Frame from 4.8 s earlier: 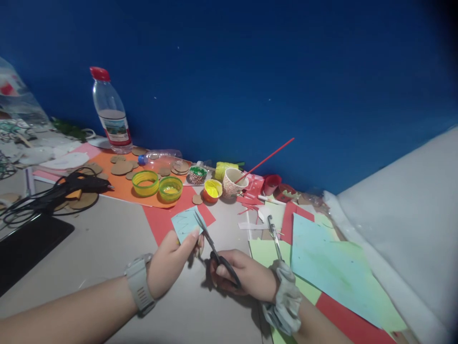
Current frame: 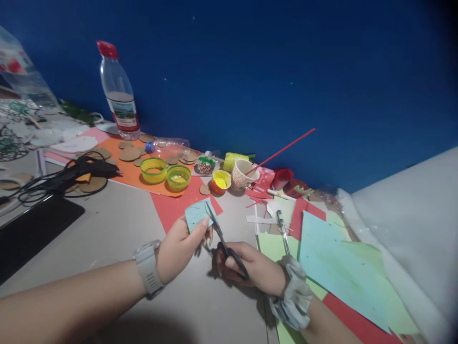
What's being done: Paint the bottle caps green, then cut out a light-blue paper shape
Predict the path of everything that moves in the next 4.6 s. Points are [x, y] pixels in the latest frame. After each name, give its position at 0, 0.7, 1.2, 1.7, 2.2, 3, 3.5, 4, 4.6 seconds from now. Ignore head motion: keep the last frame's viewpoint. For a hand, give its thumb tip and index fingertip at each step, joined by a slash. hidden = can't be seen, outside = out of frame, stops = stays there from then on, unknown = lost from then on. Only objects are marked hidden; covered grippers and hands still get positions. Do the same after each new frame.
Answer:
small light-blue paper piece: [198, 214] [198, 213] [198, 214] [198, 214] [198, 215] [184, 200] [200, 210] [196, 207] [189, 206]
black-handled scissors: [222, 240] [221, 239] [221, 239] [221, 239] [221, 239] [225, 250] [261, 245] [300, 240] [223, 241]
left hand: [208, 217]/[207, 238] [208, 217]/[206, 237] [208, 218]/[205, 236] [208, 216]/[206, 237] [208, 216]/[208, 236] [196, 200]/[198, 219] [213, 213]/[209, 233] [205, 207]/[207, 227] [197, 208]/[196, 234]
right hand: [223, 258]/[223, 271] [222, 257]/[224, 271] [223, 257]/[224, 269] [222, 258]/[225, 268] [223, 256]/[225, 268] [234, 287]/[228, 277] unknown

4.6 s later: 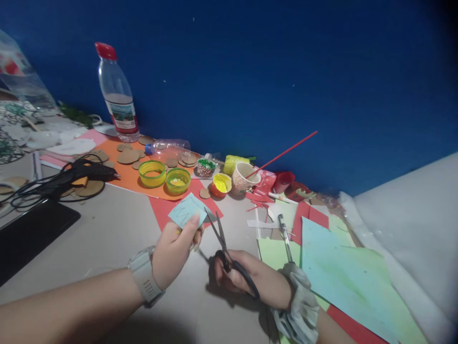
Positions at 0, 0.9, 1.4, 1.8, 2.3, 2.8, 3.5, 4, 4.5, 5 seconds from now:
small light-blue paper piece: [188, 211] [204, 234] [206, 237] stops
black-handled scissors: [224, 248] [229, 257] [230, 257] [231, 257] [230, 257] [230, 256] [230, 256] [228, 255] [227, 255] [226, 252]
left hand: [197, 213]/[196, 240] [215, 237]/[201, 255] [218, 240]/[203, 257] [218, 242]/[206, 268] [218, 239]/[204, 264] [220, 241]/[207, 265] [217, 240]/[207, 265] [212, 228]/[201, 255] stops
right hand: [229, 270]/[223, 283] [240, 279]/[225, 291] [236, 278]/[227, 286] [239, 277]/[227, 287] [237, 276]/[228, 288] [239, 276]/[226, 288] [235, 274]/[227, 285] [234, 275]/[226, 286] [234, 276]/[234, 285] [233, 276]/[229, 284]

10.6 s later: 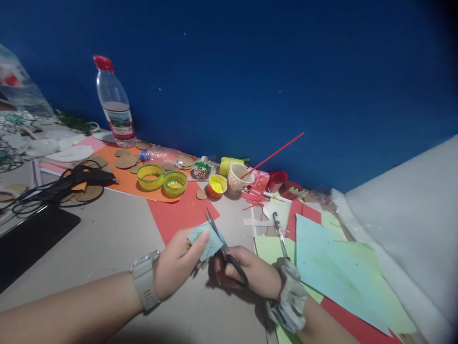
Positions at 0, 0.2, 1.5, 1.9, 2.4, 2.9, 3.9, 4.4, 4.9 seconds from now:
left hand: [210, 230]/[202, 256] [211, 230]/[201, 255] [212, 232]/[202, 255] [211, 233]/[203, 255] [212, 231]/[202, 254] [208, 225]/[201, 241] [203, 224]/[195, 243] stops

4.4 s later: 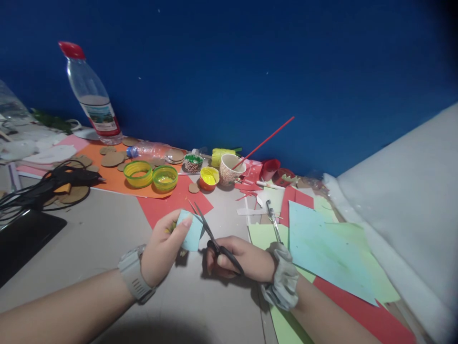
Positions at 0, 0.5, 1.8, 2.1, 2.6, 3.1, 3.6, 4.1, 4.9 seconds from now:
small light-blue paper piece: [190, 230] [190, 229] [192, 223] [189, 219] [185, 222] stops
left hand: [191, 215]/[186, 236] [192, 215]/[188, 234] [205, 226]/[205, 236] [196, 220]/[196, 240] [200, 223]/[197, 240] stops
right hand: [217, 258]/[212, 271] [217, 257]/[212, 270] [218, 248]/[214, 266] [217, 251]/[213, 267] [216, 258]/[211, 270] [216, 255]/[213, 270] stops

